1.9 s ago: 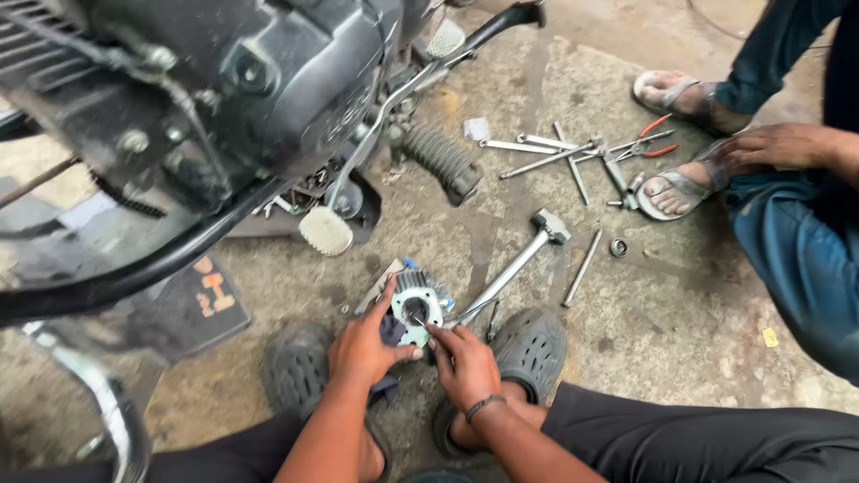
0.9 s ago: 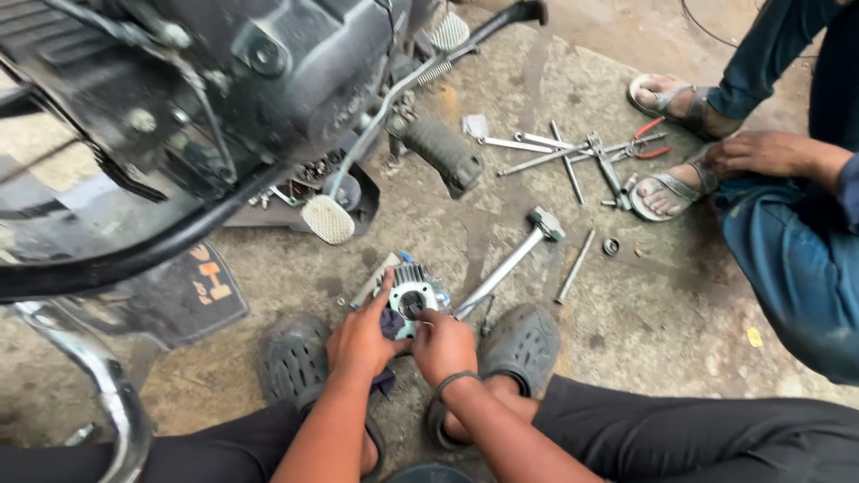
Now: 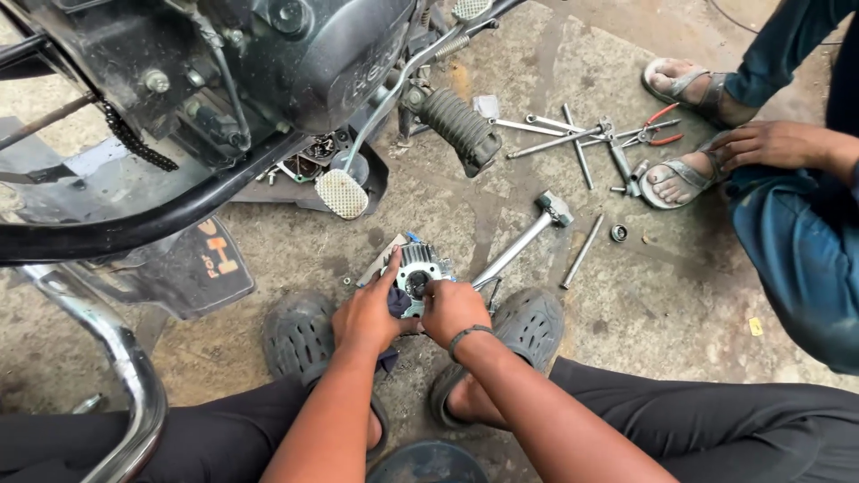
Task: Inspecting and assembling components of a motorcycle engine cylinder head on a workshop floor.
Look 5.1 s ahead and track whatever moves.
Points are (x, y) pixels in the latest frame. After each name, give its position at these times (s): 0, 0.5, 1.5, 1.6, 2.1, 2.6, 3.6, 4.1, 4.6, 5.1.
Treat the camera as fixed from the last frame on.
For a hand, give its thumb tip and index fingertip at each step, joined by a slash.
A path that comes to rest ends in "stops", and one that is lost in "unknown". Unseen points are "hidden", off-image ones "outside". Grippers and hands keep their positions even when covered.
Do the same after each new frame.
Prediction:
small red-handled screwdriver: hidden hidden hidden hidden hidden hidden (428, 294) (457, 295) (492, 264) (447, 300)
left hand: (421, 331)/(398, 243) (425, 333)/(399, 245) (424, 330)/(397, 243) (426, 329)/(398, 244) (426, 328)/(399, 240) (421, 327)/(396, 237) (422, 324)/(397, 238) (437, 322)/(396, 238) (436, 309)/(381, 238) (431, 329)/(372, 251)
right hand: (428, 299)/(426, 293) (441, 303)/(440, 298) (462, 286)/(442, 287) (456, 278)/(441, 281) (459, 292)/(445, 286) (454, 310)/(438, 297) (437, 313)/(426, 292) (443, 291)/(447, 278) (484, 269)/(490, 255) (445, 306)/(442, 294)

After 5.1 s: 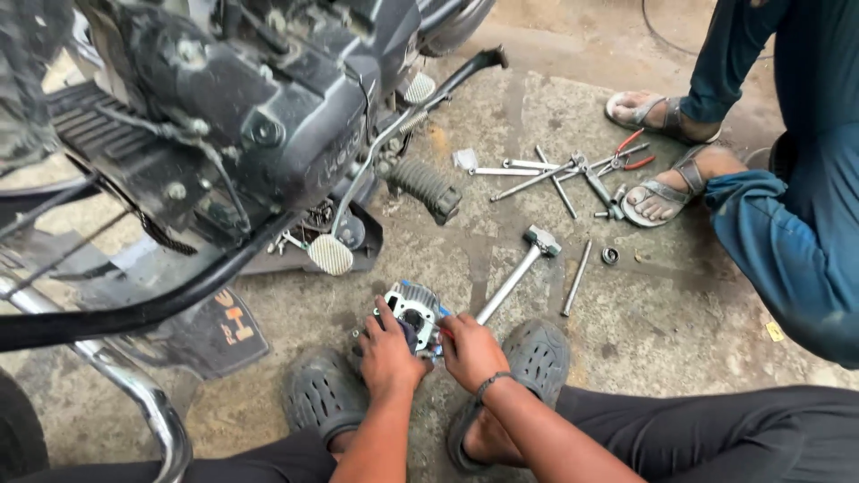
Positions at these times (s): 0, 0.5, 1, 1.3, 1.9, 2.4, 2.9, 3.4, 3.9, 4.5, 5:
finned metal cylinder head: (415, 315) (421, 301) (429, 285) (438, 274) (439, 269) (435, 266) (435, 268) (438, 274) (452, 275) (440, 311) (477, 281)
dark blue rag: (407, 333) (418, 315) (416, 312) (417, 307) (412, 311) (411, 308) (412, 313) (405, 319) (407, 316) (398, 311) (445, 369)
small red-handled screwdriver: (444, 331) hidden hidden hidden hidden hidden hidden hidden hidden (506, 266) (638, 230)
left hand: (432, 361)/(370, 294) (431, 343)/(391, 278) (428, 343)/(395, 276) (428, 344)/(397, 275) (428, 345)/(397, 276) (426, 345)/(394, 274) (422, 350)/(394, 275) (419, 352)/(394, 277) (422, 354)/(398, 279) (416, 349)/(384, 284) (411, 318)/(428, 305)
right hand: (443, 337)/(439, 326) (449, 323)/(443, 307) (455, 315)/(437, 298) (468, 308)/(452, 293) (455, 299)/(429, 290) (448, 293)/(433, 296) (437, 301)/(431, 305) (430, 311)/(424, 306) (431, 320)/(434, 320) (490, 282)/(491, 281) (588, 247)/(596, 239)

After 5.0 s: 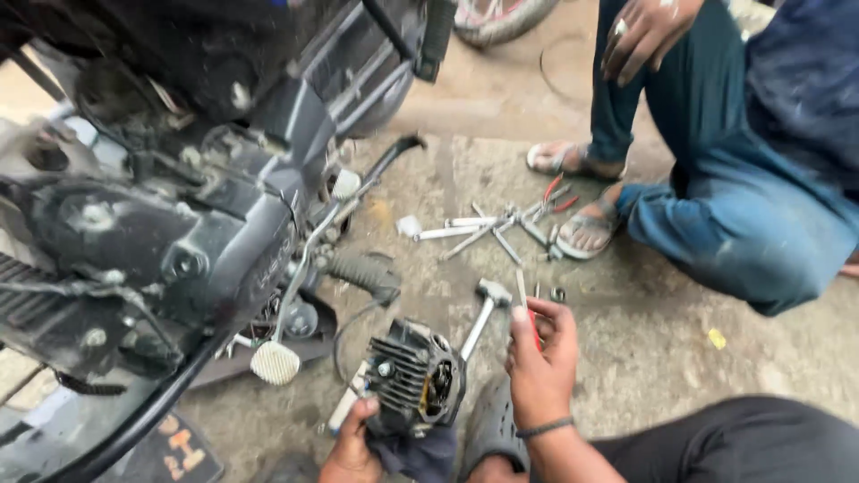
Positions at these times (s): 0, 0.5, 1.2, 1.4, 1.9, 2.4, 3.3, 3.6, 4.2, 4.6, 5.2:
finned metal cylinder head: (415, 376) (367, 427) (356, 447) (356, 447) (356, 447) (356, 447) (380, 447) (372, 440) (377, 438) (367, 439) (376, 426)
dark blue rag: (416, 453) (335, 442) (318, 471) (331, 478) (319, 478) (327, 454) (420, 326) (367, 421) (385, 430) (366, 419) (368, 398)
small red-handled screwdriver: (530, 317) (491, 407) (406, 469) stops
left hand: (375, 407)/(392, 389) (341, 435)/(332, 407) (310, 460)/(312, 457) (318, 453)/(328, 446) outside/(288, 475) (292, 454)/(291, 445) outside/(343, 435) outside/(339, 422) outside/(342, 424) outside/(341, 419) (356, 358)/(358, 345)
right hand: (514, 319)/(521, 309) (487, 403)/(494, 388) (337, 476)/(338, 444) (342, 479)/(344, 452) (459, 401)/(444, 389) (482, 360)/(467, 350) (431, 331)/(441, 314) (379, 434)/(386, 413) (407, 427)/(390, 419) (382, 439)/(374, 425) (415, 351)/(410, 347)

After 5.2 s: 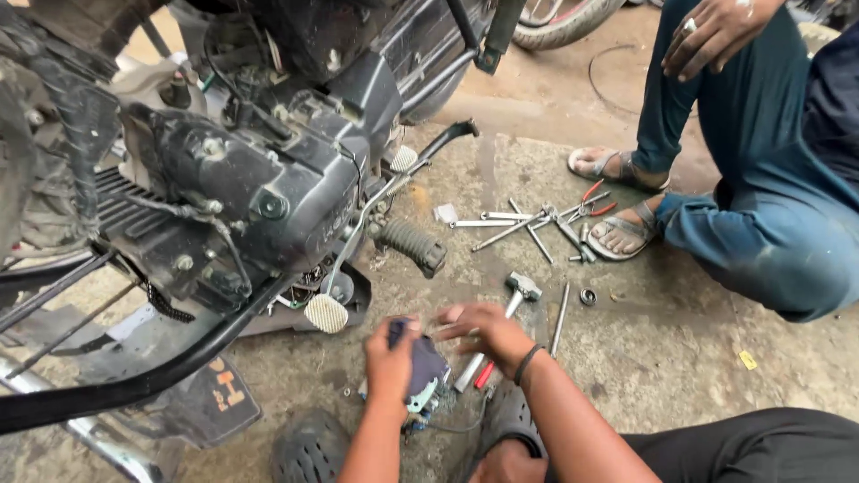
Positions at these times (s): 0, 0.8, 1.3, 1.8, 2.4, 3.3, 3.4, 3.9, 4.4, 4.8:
finned metal cylinder head: (427, 389) (427, 389) (427, 389) (417, 370) (420, 376) (420, 369) stops
dark blue rag: (419, 357) (415, 361) (360, 363) (386, 377) (384, 381) (383, 377) stops
small red-handled screwdriver: (485, 374) (441, 381) (416, 385) (417, 382) (417, 379) (420, 378) (421, 378) (425, 378) (417, 378) (425, 379)
left hand: (411, 320)/(410, 309) (405, 331)/(390, 327) (360, 356)/(338, 351) (405, 384)/(385, 375) (400, 375)/(388, 373) (398, 373)/(386, 369) stops
right hand: (461, 320)/(455, 317) (448, 360)/(448, 342) (435, 385)/(435, 373) (438, 388)/(429, 376) (438, 387)/(428, 375) (436, 387)/(427, 377) (438, 385)/(429, 375) (443, 379)/(433, 371) (435, 380)/(428, 369) (433, 378)/(428, 366)

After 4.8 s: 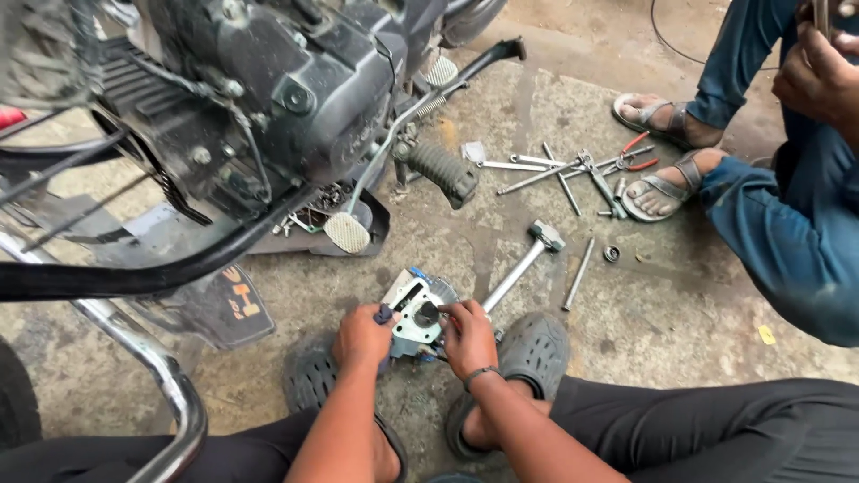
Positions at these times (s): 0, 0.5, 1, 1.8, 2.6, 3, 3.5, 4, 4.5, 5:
finned metal cylinder head: (423, 313) (421, 305) (424, 308) (428, 307) (429, 303) stops
dark blue rag: (383, 314) (384, 306) (386, 310) (405, 320) (409, 303) (422, 290) (430, 281) (428, 273) stops
small red-handled screwdriver: (442, 314) (438, 304) (439, 306) (441, 308) (438, 308) (448, 303) (456, 304) (458, 305) (455, 301) (448, 297)
left hand: (402, 314)/(389, 309) (400, 311)/(387, 305) (400, 309)/(387, 303) (429, 357)/(399, 274) (420, 347)/(405, 267) (418, 332)/(415, 260) (427, 320)/(414, 272) stops
right hand: (438, 326)/(434, 314) (448, 317)/(441, 306) (446, 326)/(434, 314) (447, 322)/(441, 310) (443, 317)/(442, 308) (445, 312)/(442, 301) (450, 301)/(446, 293) stops

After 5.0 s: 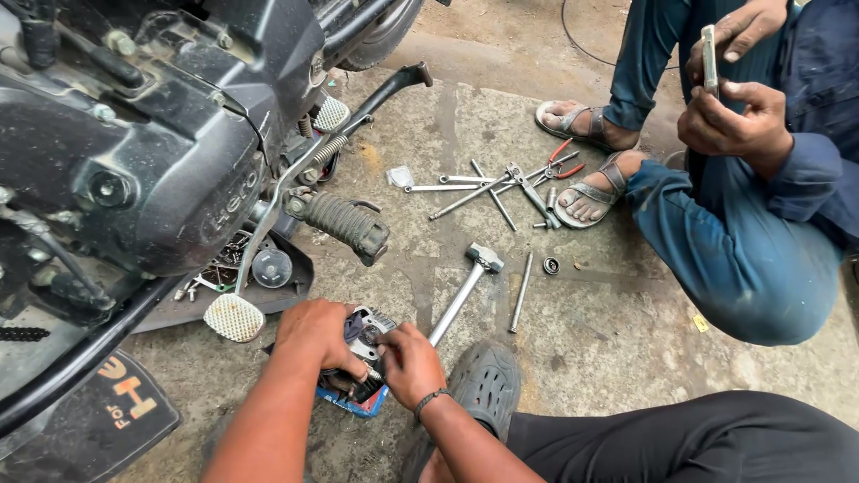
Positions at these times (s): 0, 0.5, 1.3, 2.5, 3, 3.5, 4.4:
finned metal cylinder head: (365, 349) (364, 347) (366, 350) (363, 349) (339, 362) (347, 368) (356, 355)
dark blue rag: (353, 326) (351, 325) (355, 324) (353, 326) (312, 364) (322, 372) (332, 357)
small red-handled screwdriver: (383, 347) (382, 344) (388, 343) (384, 341) (380, 359) (375, 378) (381, 381)
left hand: (356, 380)/(345, 317) (356, 378)/(347, 310) (359, 373)/(347, 315) (359, 380)/(346, 321) (309, 417)/(334, 324) (340, 414)/(329, 326) (368, 393)/(331, 316)
right hand: (383, 348)/(379, 342) (379, 346)/(376, 340) (388, 342)/(383, 337) (394, 344)/(385, 338) (369, 372)/(363, 362) (376, 389)/(372, 380) (389, 391)/(378, 374)

